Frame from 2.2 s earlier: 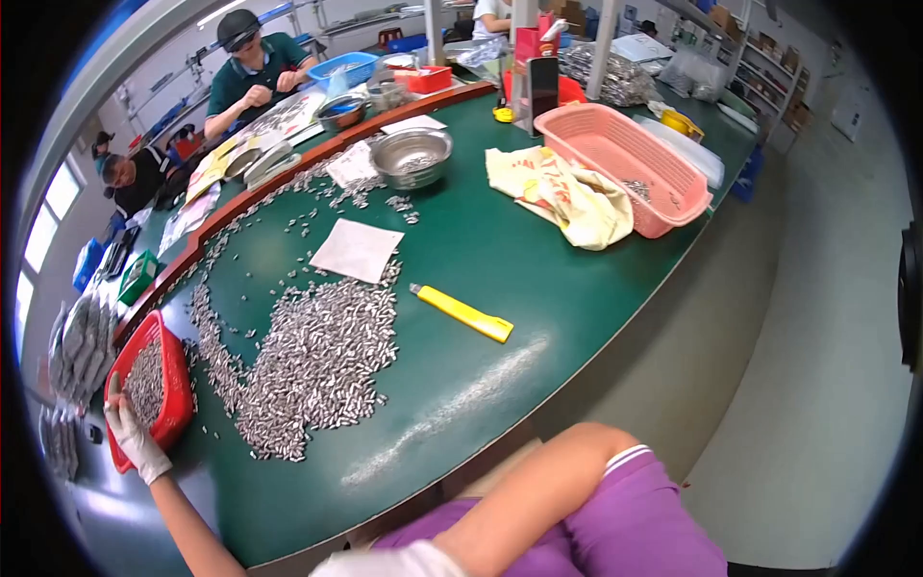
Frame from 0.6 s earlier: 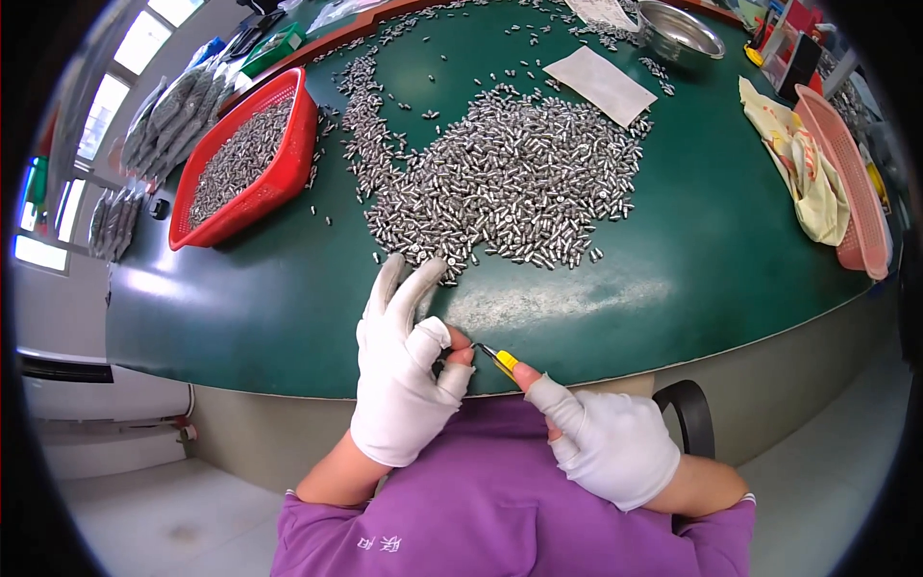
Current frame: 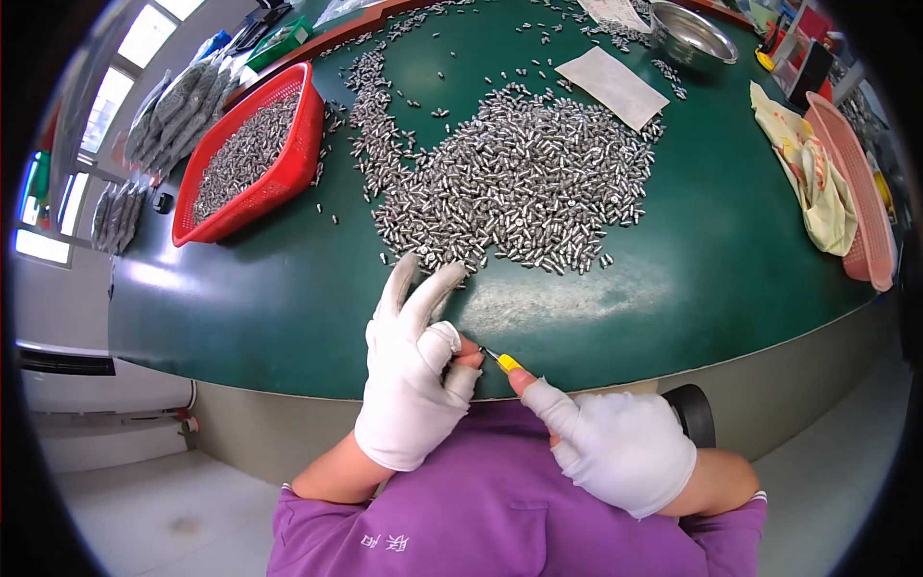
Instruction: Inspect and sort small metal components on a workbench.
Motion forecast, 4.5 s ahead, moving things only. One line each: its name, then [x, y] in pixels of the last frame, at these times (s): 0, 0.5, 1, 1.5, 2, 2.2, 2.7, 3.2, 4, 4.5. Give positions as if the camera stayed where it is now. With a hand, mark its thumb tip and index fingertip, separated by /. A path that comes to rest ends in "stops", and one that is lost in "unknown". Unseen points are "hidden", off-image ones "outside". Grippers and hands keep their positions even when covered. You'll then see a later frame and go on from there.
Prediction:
yellow utility knife: [513, 369] [515, 366] [417, 351] hidden [756, 137] [770, 176] [761, 179] stops
pale square card: [613, 87] [613, 87] [613, 87] [613, 87] [613, 87] [613, 87] [613, 87] [605, 88] [596, 52] outside
left hand: [465, 353]/[451, 348] [464, 349]/[450, 344] [398, 303]/[394, 264] [436, 310]/[433, 306] [435, 321]/[423, 317] [435, 323]/[420, 320] [420, 266]/[421, 257] [367, 231]/[367, 222] [370, 240]/[369, 230] [373, 254]/[368, 239]
right hand: [559, 435]/[517, 372] [571, 419]/[524, 366] [444, 403]/[403, 339] [562, 527]/[518, 468] [769, 228]/[760, 149] [771, 228]/[769, 183] [590, 157]/[583, 145] [615, 102]/[632, 78] [608, 29]/[601, 27] outside

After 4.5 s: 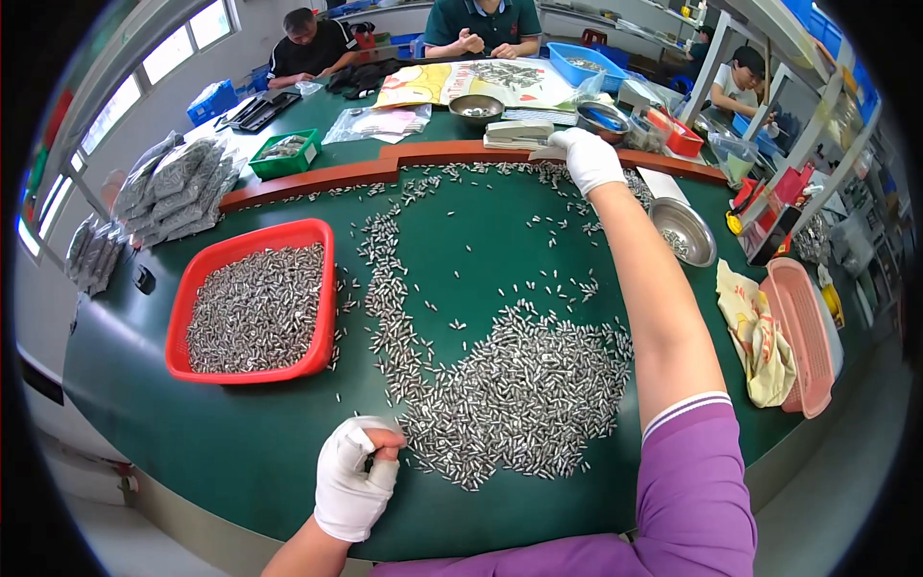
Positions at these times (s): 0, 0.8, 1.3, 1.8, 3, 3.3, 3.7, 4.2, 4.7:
pale square card: [548, 153] [526, 160] [523, 239] [500, 158] [446, 160] [432, 212] [414, 181] [381, 196] [386, 199]
left hand: [392, 447]/[393, 441] [402, 454]/[404, 449] [406, 458]/[409, 452] [413, 460]/[421, 460] [422, 485]/[431, 475] [415, 472]/[426, 466] [421, 481]/[432, 471] [429, 487]/[433, 475] [437, 494]/[444, 482]
right hand: [559, 145]/[549, 143] [538, 155]/[531, 153] [525, 235]/[526, 228] [515, 152]/[503, 145] [458, 157]/[452, 157] [454, 204]/[434, 201] [446, 178]/[416, 172] [395, 191]/[381, 193] [417, 192]/[386, 191]

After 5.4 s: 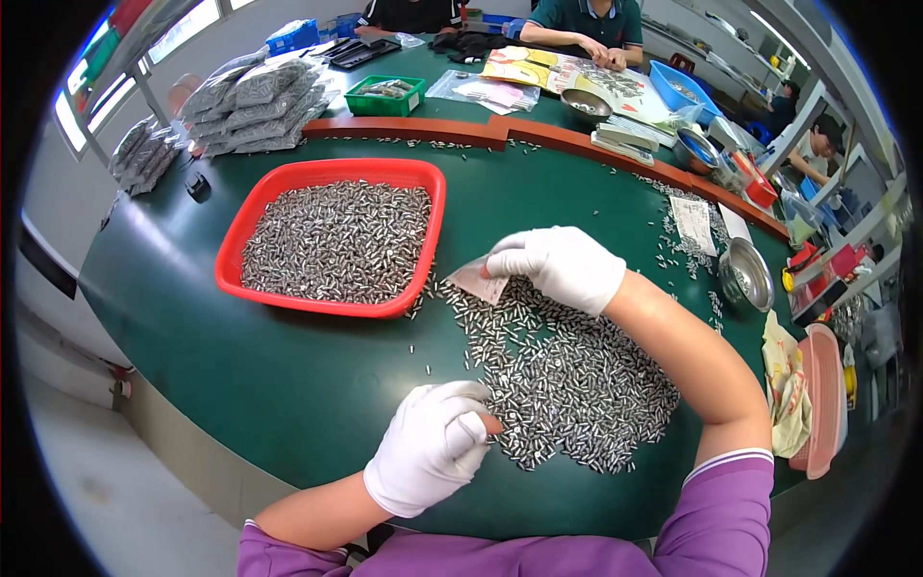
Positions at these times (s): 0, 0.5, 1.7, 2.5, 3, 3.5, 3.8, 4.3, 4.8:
pale square card: [480, 280] [573, 276] [695, 206] [633, 270] [661, 319] [678, 349] stops
pile of small metal components: [565, 375] [585, 380] [590, 374] [575, 368] [577, 387] [569, 375] stops
small silver metal component: hidden hidden hidden hidden hidden hidden [627, 456] [603, 496] [577, 500]
left hand: [475, 437]/[491, 430] [462, 398]/[470, 392] [461, 397]/[472, 392] [453, 387]/[464, 381] [429, 368]/[436, 362] [505, 508]/[497, 494] [544, 496]/[549, 489] [580, 503]/[577, 495] [575, 503]/[568, 499]
right hand: [513, 273]/[490, 273] [619, 269]/[591, 263] [714, 191]/[698, 174] [646, 262]/[628, 248] [696, 324]/[681, 295] [697, 375]/[716, 344] [637, 464]/[639, 459] [599, 501]/[614, 492] [576, 508]/[591, 497]

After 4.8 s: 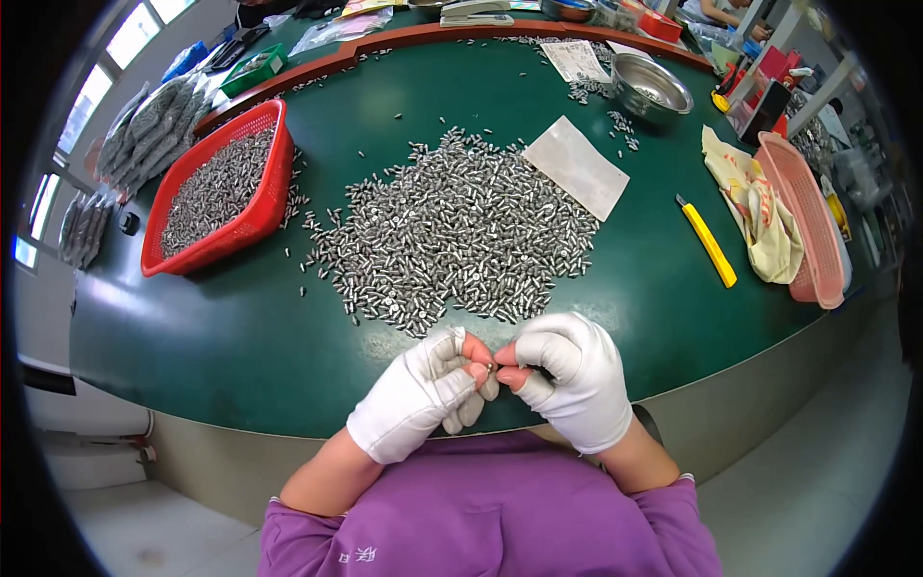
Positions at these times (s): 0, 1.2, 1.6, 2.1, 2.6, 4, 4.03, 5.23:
small silver metal component: [493, 366] [481, 358] [472, 349] hidden hidden hidden hidden hidden
small silver metal component: hidden hidden hidden hidden hidden [534, 323] [534, 323] [477, 353]
left hand: [485, 368]/[484, 368] [474, 354]/[481, 354] [470, 348]/[475, 345] [473, 358]/[472, 343] [483, 364]/[493, 367] [476, 355]/[478, 346] [476, 356]/[478, 346] [472, 354]/[484, 358]
right hand: [501, 379]/[507, 357] [510, 361]/[512, 344] [556, 329]/[558, 308] [550, 330]/[551, 320] [494, 374]/[509, 361] [550, 331]/[543, 317] [549, 331]/[543, 318] [537, 337]/[541, 322]

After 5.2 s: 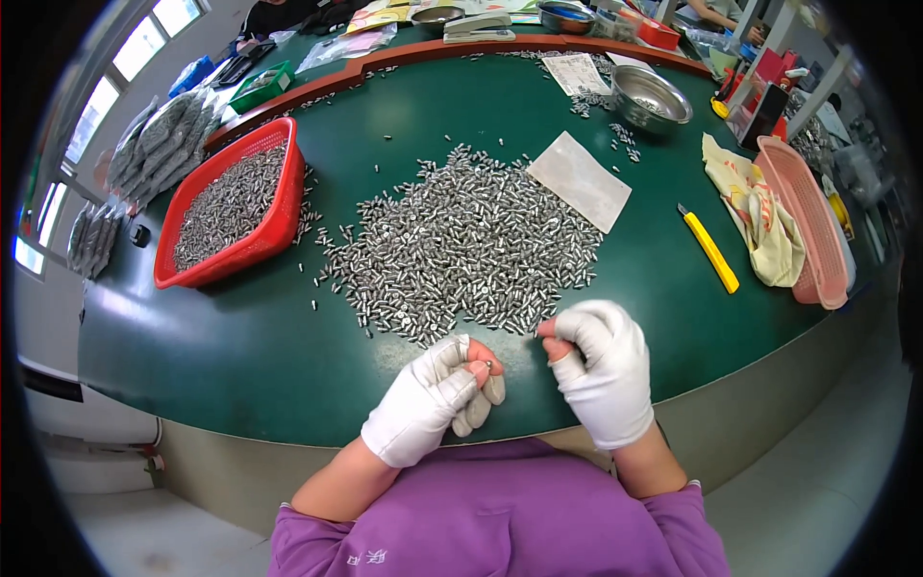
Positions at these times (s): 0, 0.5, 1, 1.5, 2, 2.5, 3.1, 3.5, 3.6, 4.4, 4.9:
small silver metal component: hidden [537, 335] [497, 368] [486, 364] hidden hidden hidden hidden hidden hidden hidden
small silver metal component: hidden hidden hidden hidden [523, 350] [508, 374] [491, 368] [485, 364] [482, 363] hidden hidden
right hand: [546, 347]/[549, 333] [547, 344]/[546, 332] [503, 377]/[510, 361] [551, 340]/[554, 326] [532, 355]/[532, 343] [503, 385]/[519, 359] [507, 384]/[509, 364] [559, 334]/[561, 320] [563, 335]/[563, 320] [503, 383]/[506, 363] [522, 367]/[521, 351]

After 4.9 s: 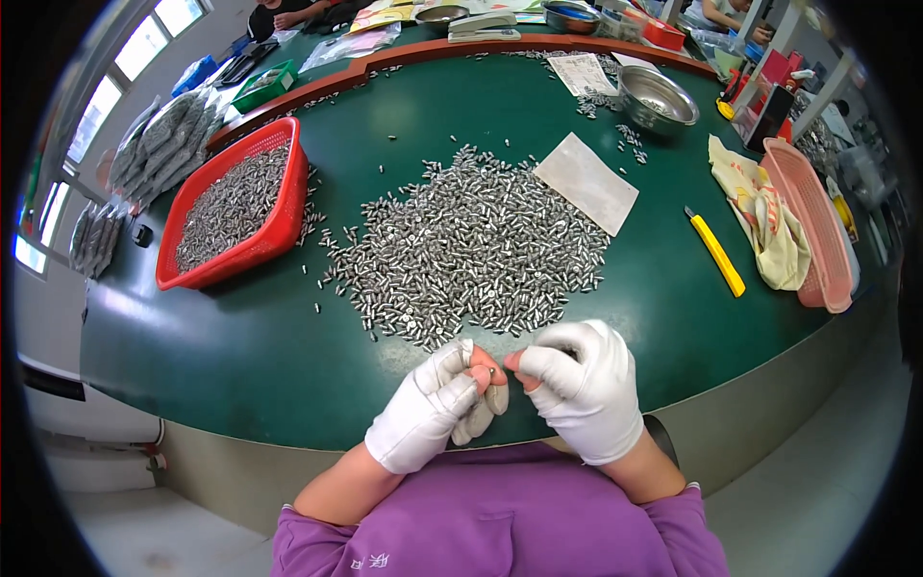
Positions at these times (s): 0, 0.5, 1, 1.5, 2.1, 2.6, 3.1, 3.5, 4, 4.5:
small silver metal component: hidden hidden [545, 334] [530, 363] [493, 372] [490, 367] [484, 364] hidden hidden hidden
small silver metal component: hidden hidden hidden hidden hidden hidden hidden [522, 355] [506, 360] [475, 365]
left hand: [484, 367]/[491, 375] [486, 383]/[492, 363] [489, 377]/[493, 370] [498, 379]/[501, 374] [484, 369]/[493, 370] [481, 370]/[486, 363] [479, 368]/[483, 364] [473, 365]/[485, 365] [481, 369]/[485, 373] [465, 357]/[480, 373]
right hand: [526, 372]/[525, 356] [563, 341]/[557, 330] [562, 342]/[559, 333] [533, 372]/[536, 354] [511, 387]/[510, 369] [557, 337]/[554, 320] [542, 351]/[540, 340] [527, 362]/[534, 349] [514, 370]/[517, 350] [525, 349]/[521, 330]

